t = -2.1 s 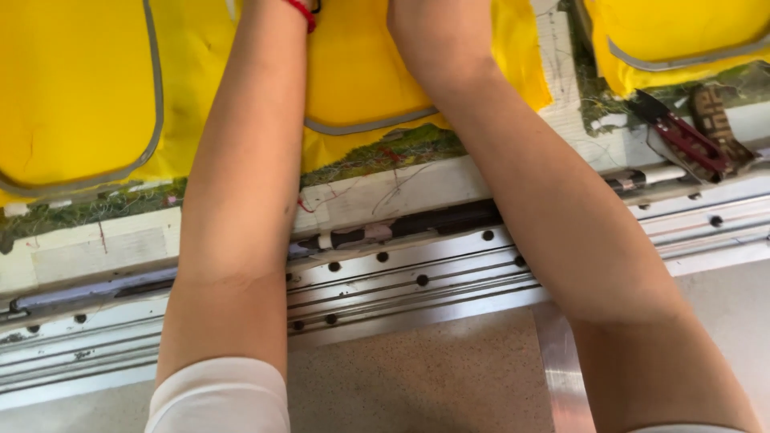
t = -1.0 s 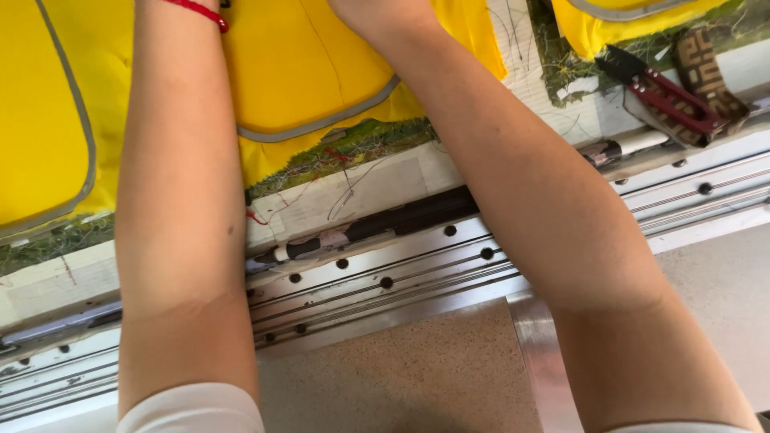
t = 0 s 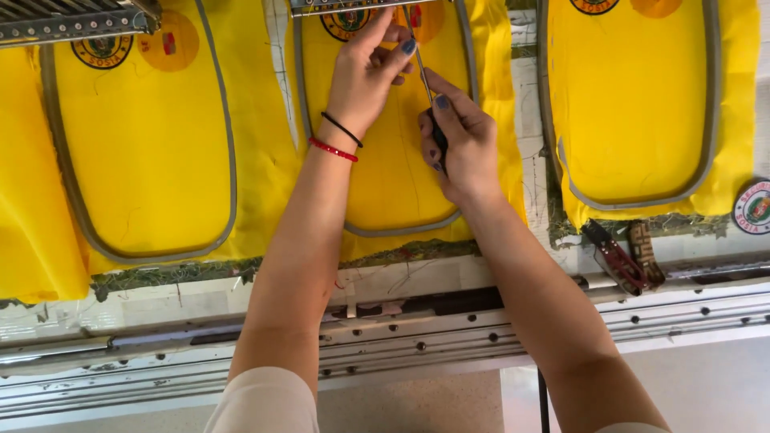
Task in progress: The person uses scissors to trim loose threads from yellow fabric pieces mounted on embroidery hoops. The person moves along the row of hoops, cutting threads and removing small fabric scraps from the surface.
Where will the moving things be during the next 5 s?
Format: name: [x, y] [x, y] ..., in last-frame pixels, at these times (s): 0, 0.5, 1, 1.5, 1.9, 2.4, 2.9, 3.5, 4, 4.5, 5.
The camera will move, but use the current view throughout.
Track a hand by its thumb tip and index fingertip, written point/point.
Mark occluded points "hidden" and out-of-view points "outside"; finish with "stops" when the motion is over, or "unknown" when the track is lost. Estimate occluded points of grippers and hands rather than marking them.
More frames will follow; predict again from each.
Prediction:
black-handled screwdriver: [433, 114] [433, 105] [435, 110] [434, 94] [433, 91] [426, 99] [428, 98] [431, 97] [433, 96] [435, 93] [419, 93]
left hand: [410, 46]/outside [412, 44]/outside [415, 51]/[419, 40] [416, 45]/[424, 38] [415, 41]/outside [410, 47]/[415, 36] [413, 44]/[421, 23] [414, 45]/[421, 41] [419, 41]/[424, 18] [418, 40]/[423, 19] [409, 48]/outside
right hand: [435, 104]/[428, 74] [421, 121]/[431, 82] [426, 124]/[428, 89] [430, 121]/[424, 85] [432, 107]/[421, 81] [426, 122]/[424, 88] [425, 118]/[422, 83] stops

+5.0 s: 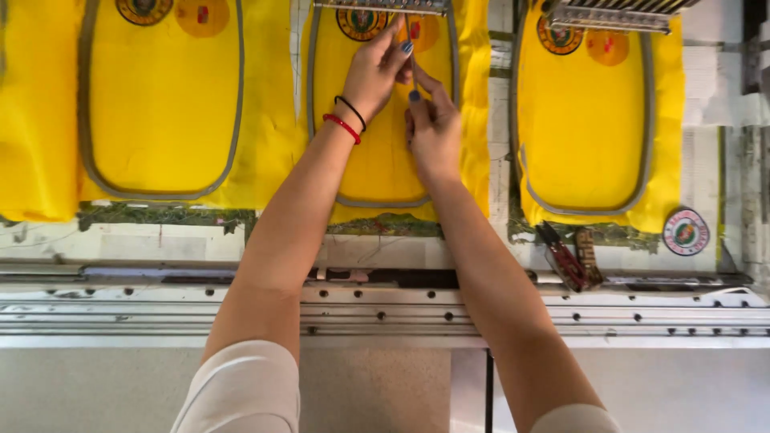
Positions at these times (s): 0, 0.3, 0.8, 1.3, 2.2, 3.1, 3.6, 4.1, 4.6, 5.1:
red thread snips with patterned ribbon: [562, 256] [562, 256] [573, 254] [584, 251] [425, 44] [419, 39] [417, 39] [431, 85] [411, 104] [398, 136]
black-handled screwdriver: [414, 89] [520, 172] [691, 218] stops
left hand: [410, 52]/[405, 13] [406, 77]/[401, 87] [415, 125]/[411, 126] [399, 61]/[393, 62] [381, 73]/[386, 82] [382, 71]/[387, 78] [381, 72]/[387, 78] [375, 55]/[388, 56] [382, 48]/[386, 49] [395, 37]/[403, 48]
right hand: [416, 95]/[412, 66] [510, 192]/[500, 160] [534, 245]/[545, 225] [583, 254]/[580, 239] [428, 56]/[431, 29] [425, 52]/[424, 24] [427, 51]/[420, 26] [422, 87]/[418, 74] [403, 97]/[400, 81] [413, 37]/[411, 36]

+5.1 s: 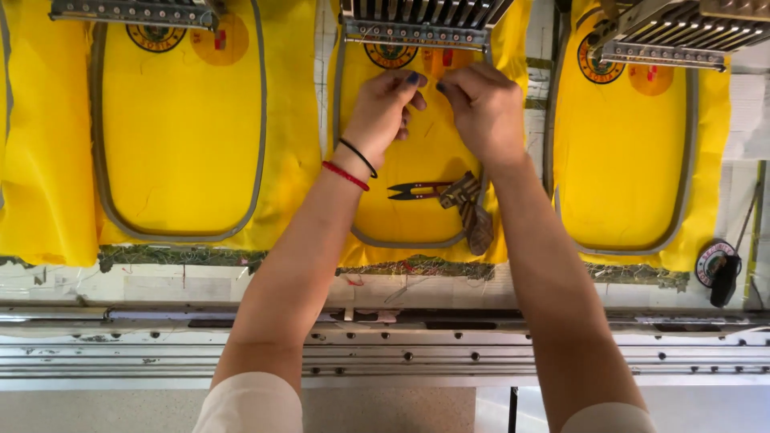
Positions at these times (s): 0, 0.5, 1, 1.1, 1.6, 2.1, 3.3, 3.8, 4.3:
red thread snips with patterned ribbon: [423, 190] [423, 190] [423, 190] [423, 190] [423, 190] [423, 190] [425, 192] [498, 271] [658, 335]
left hand: [419, 80]/[428, 92] [425, 67]/[431, 60] [417, 66]/[437, 52] [418, 65]/[435, 53] [419, 65]/[425, 65] [418, 66]/[430, 58] [377, 70]/[377, 66] [207, 304]/[209, 293] outside/[96, 427]
right hand: [440, 84]/[437, 84] [447, 65]/[440, 64] [444, 64]/[441, 70] [444, 62]/[440, 67] [444, 59]/[440, 66] [443, 58]/[438, 64] [463, 160]/[445, 132] [511, 294]/[503, 285] [658, 359]/[681, 335]

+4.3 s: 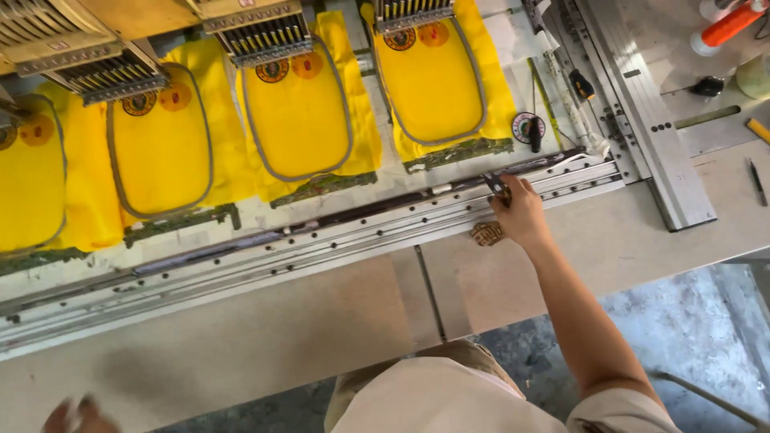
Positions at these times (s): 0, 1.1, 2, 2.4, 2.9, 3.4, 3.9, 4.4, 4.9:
red thread snips with patterned ribbon: [499, 189] [517, 167] [513, 167] [479, 84] [439, 57] [433, 52] [435, 50] [456, 74] [411, 182]
left hand: [126, 374]/[129, 360] [398, 47]/[406, 45] [433, 51]/[433, 41] [422, 44]/[425, 38] [419, 43]/[419, 38] [420, 42]/[420, 38] [419, 45]/[423, 40] [412, 94]/[416, 92] [215, 191]/[212, 188]
right hand: [494, 198]/[500, 176] [521, 150]/[521, 140] [518, 150]/[517, 140] [485, 82]/[492, 65] [447, 53]/[453, 50] [444, 51]/[450, 46] [444, 49]/[446, 43] [470, 71]/[470, 72] [407, 187]/[403, 170]

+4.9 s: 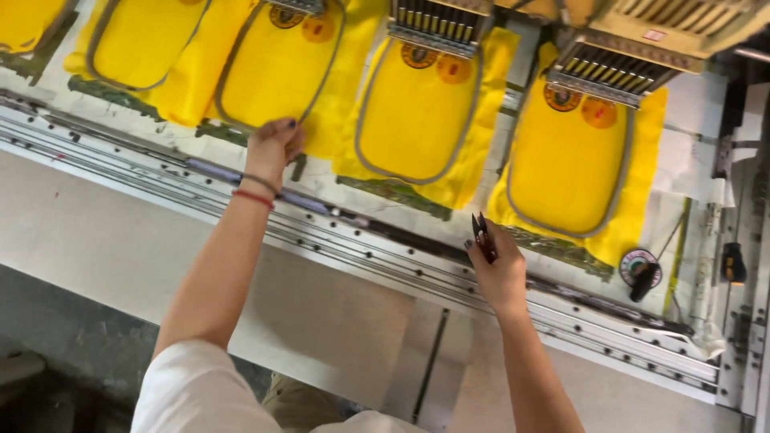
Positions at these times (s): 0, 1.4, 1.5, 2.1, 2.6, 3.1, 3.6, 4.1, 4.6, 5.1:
red thread snips with patterned ribbon: [484, 239] [449, 226] [449, 228] [446, 227] [445, 224] [337, 63] [330, 32] [321, 38] stops
left hand: [300, 131]/[300, 127] [306, 37]/[313, 26] [315, 43]/[327, 24] [310, 45]/[326, 41] [309, 41]/[313, 49] [288, 35]/[290, 30] [289, 38]/[289, 29] [292, 39]/[291, 30] [301, 31]/[303, 27] [297, 32]/[303, 29]
right hand: [479, 245]/[486, 225] [449, 230]/[455, 214] [449, 231]/[455, 215] [446, 231]/[453, 213] [442, 225]/[451, 211] [340, 74]/[342, 54] [332, 34]/[331, 27] [325, 37]/[318, 25] [328, 49]/[331, 38] [327, 46]/[330, 35]

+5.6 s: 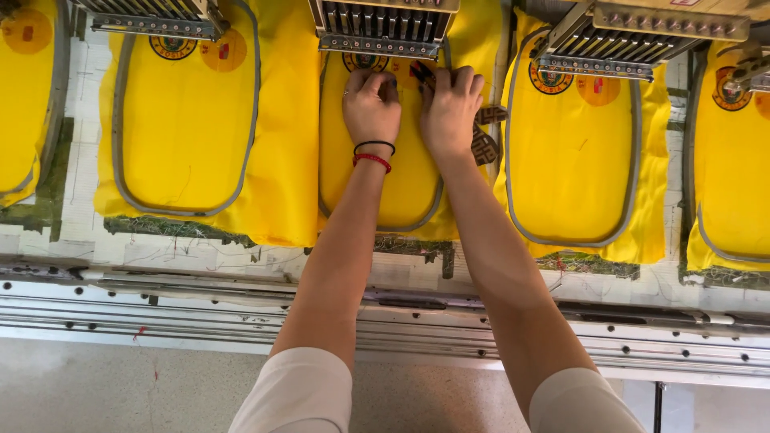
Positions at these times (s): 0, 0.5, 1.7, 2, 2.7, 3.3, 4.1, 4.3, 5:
red thread snips with patterned ribbon: [423, 76] [424, 77] [428, 78] [430, 80] [427, 87] [450, 68] [429, 67] [428, 70] [530, 301]
left hand: [384, 84]/[395, 80] [397, 82]/[401, 71] [391, 90]/[392, 74] [401, 121]/[375, 142] [384, 83]/[389, 77] [416, 93]/[406, 68] [391, 100]/[405, 98] [390, 100]/[405, 99] [409, 112]/[411, 113]
right hand: [429, 89]/[436, 76] [436, 90]/[439, 83] [446, 94]/[441, 80] [440, 95]/[443, 82] [435, 98]/[438, 85] [458, 84]/[461, 74] [439, 79]/[440, 69] [443, 82]/[439, 72] [522, 312]/[532, 298]

